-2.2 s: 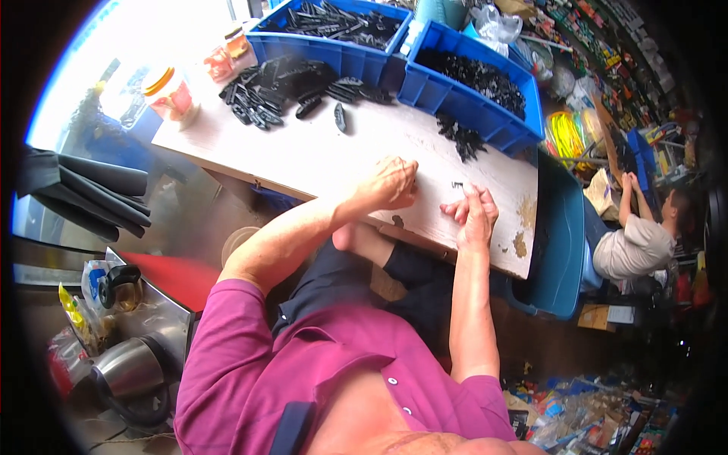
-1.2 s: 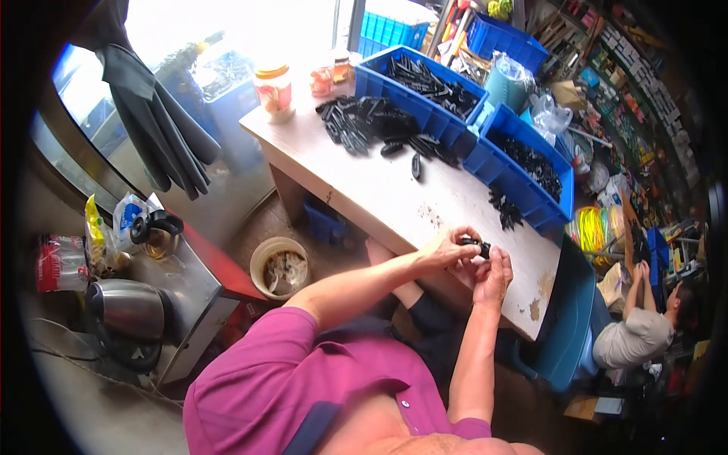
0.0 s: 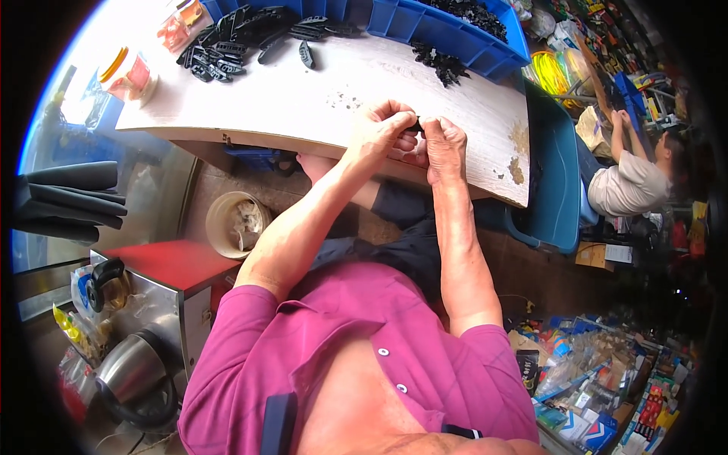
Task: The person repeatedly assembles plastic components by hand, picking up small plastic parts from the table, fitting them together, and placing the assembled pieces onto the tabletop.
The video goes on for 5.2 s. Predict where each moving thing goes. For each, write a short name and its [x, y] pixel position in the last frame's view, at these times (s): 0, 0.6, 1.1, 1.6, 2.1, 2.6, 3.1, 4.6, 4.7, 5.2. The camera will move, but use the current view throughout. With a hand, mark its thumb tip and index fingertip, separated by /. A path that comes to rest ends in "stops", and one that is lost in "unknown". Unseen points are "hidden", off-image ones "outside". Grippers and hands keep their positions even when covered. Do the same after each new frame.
black oblong plastic housing: [415, 125] [525, 130] hidden hidden hidden hidden hidden hidden hidden hidden
black oblong plastic housing: [306, 55] [324, 62] [364, 78] [355, 76] [355, 76] [355, 76] [388, 96] [440, 116] [482, 118] hidden
small black plastic clip: hidden hidden hidden [453, 90] [428, 107] [419, 107] [429, 97] hidden hidden hidden
left hand: [412, 113]/[411, 118] [314, 67]/[331, 51] [361, 87]/[376, 62] [413, 113]/[417, 98] [419, 99]/[420, 102] [402, 96]/[400, 90] [393, 101]/[388, 88] [368, 64]/[368, 48] [342, 41]/[349, 23] [355, 49]/[355, 34]
right hand: [426, 115]/[422, 129] [532, 136]/[519, 142] [454, 89]/[458, 93] [460, 92]/[456, 100] [442, 102]/[428, 113] [429, 109]/[431, 108] [442, 101]/[439, 101] [457, 111]/[448, 126] [499, 120]/[487, 134] [483, 103]/[485, 108]

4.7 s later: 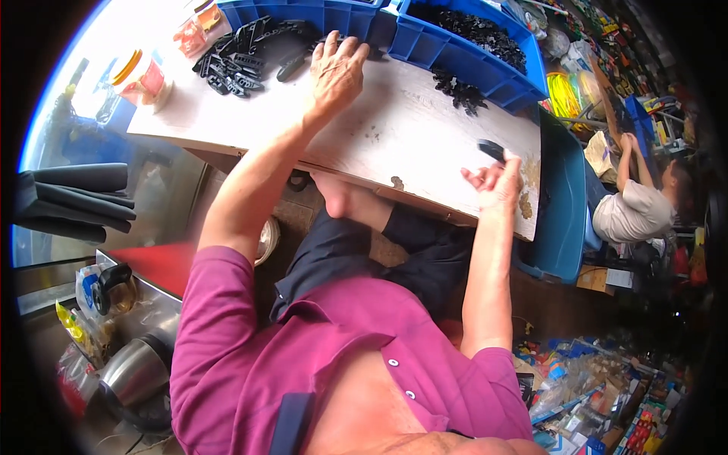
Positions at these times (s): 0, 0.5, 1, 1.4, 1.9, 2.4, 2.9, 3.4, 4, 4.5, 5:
black oblong plastic housing: hidden hidden [379, 79] [379, 79] [379, 79] [383, 80] [431, 128] [439, 139] [438, 143] [527, 153] hidden
small black plastic clip: hidden hidden hidden [459, 115] [438, 128] [441, 126] [448, 123] hidden hidden hidden hidden
black oblong plastic housing: hidden hidden [365, 48] [365, 48] [365, 48] [365, 48] [365, 48] [365, 48] [365, 48] [372, 60] [379, 72]
left hand: [358, 63]/[366, 43] [370, 71]/[371, 55] [379, 110]/[379, 86] [441, 120]/[434, 119] [432, 121]/[430, 125] [387, 77]/[378, 60] [435, 134]/[436, 123] [440, 131]/[440, 130] [436, 129]/[435, 134] [362, 54]/[366, 46] [375, 71]/[370, 65]
right hand: [509, 152]/[496, 165] [495, 133]/[496, 137] [463, 111]/[469, 114] [463, 124]/[462, 127] [439, 136]/[443, 132] [452, 133]/[451, 131] [460, 129]/[458, 127] [450, 132]/[450, 133] [451, 130]/[445, 147] [540, 159]/[526, 165] [480, 115]/[483, 117]

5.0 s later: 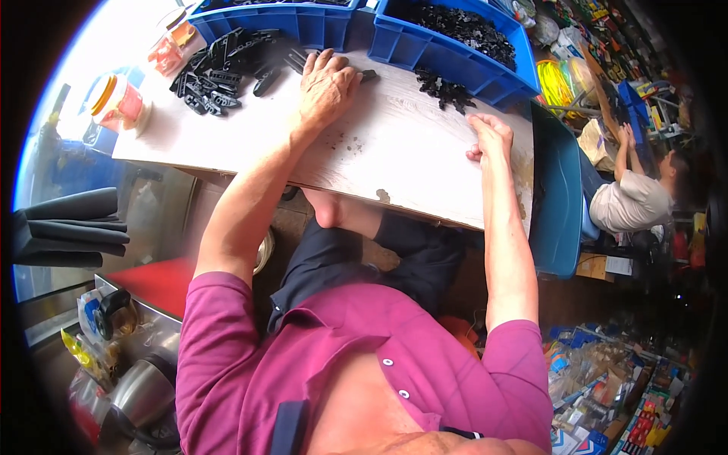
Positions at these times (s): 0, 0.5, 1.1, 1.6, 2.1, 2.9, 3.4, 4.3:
black oblong plastic housing: [362, 76] [363, 81] [363, 81] [371, 88] [420, 135] [422, 140] [466, 140] hidden
left hand: [358, 76]/[353, 69] [412, 148]/[413, 142] [426, 125]/[427, 130] [365, 96]/[360, 85] [418, 137]/[422, 130] [414, 124]/[413, 127] [430, 123]/[424, 114] [440, 108]/[439, 100]
right hand: [470, 115]/[474, 117] [463, 114]/[465, 117] [434, 134]/[431, 137] [443, 130]/[439, 130] [440, 135]/[439, 134] [430, 132]/[430, 150] [481, 143]/[474, 159] [476, 135]/[475, 142]

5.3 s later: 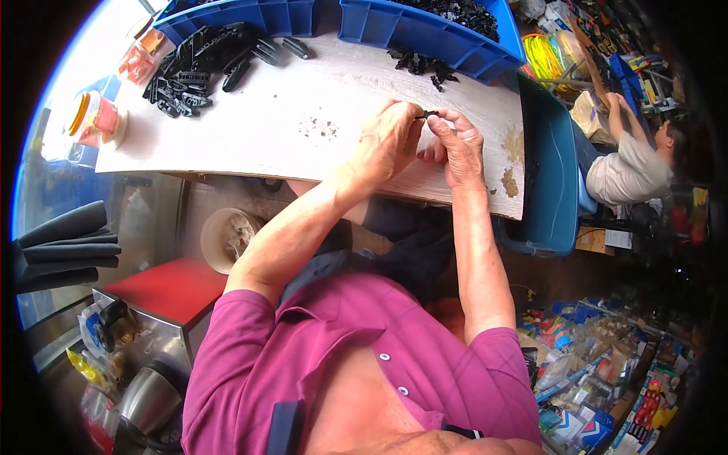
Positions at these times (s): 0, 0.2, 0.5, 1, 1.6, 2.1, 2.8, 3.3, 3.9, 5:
black oblong plastic housing: [297, 48] [297, 48] [297, 48] [328, 58] [317, 70] [372, 107] [404, 124] [404, 126] [402, 128] hidden
small black plastic clip: [429, 114] [425, 112] [423, 122] [426, 118] [428, 117] [425, 109] [406, 114] hidden hidden hidden
black oblong plastic housing: [235, 76] [235, 76] [235, 76] [235, 76] [235, 76] [235, 76] [235, 76] [235, 76] [235, 76] [309, 95]
left hand: [419, 123]/[420, 116] [416, 121]/[415, 115] [414, 127]/[415, 115] [333, 81]/[333, 69] [316, 73]/[309, 59] [376, 111]/[369, 98] [406, 120]/[407, 118] [401, 110]/[405, 115] [398, 113]/[399, 116] [305, 114]/[318, 90]
right hand: [431, 120]/[432, 114] [428, 119]/[429, 114] [437, 121]/[437, 121] [438, 119]/[440, 119] [440, 117]/[440, 117] [439, 112]/[436, 112] [417, 118]/[419, 117] [418, 118]/[419, 116] [416, 115]/[412, 129] [451, 90]/[455, 97]

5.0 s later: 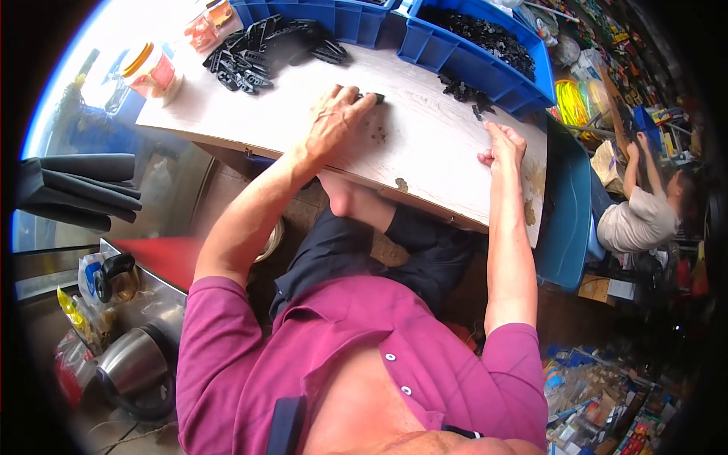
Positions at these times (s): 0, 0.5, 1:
small black plastic clip: [478, 113] [475, 109] [459, 126]
left hand: [357, 117]/[373, 97] [362, 103]/[355, 91] [368, 110]/[364, 92]
right hand: [488, 119]/[490, 127] [476, 116]/[479, 118] [466, 128]/[467, 133]

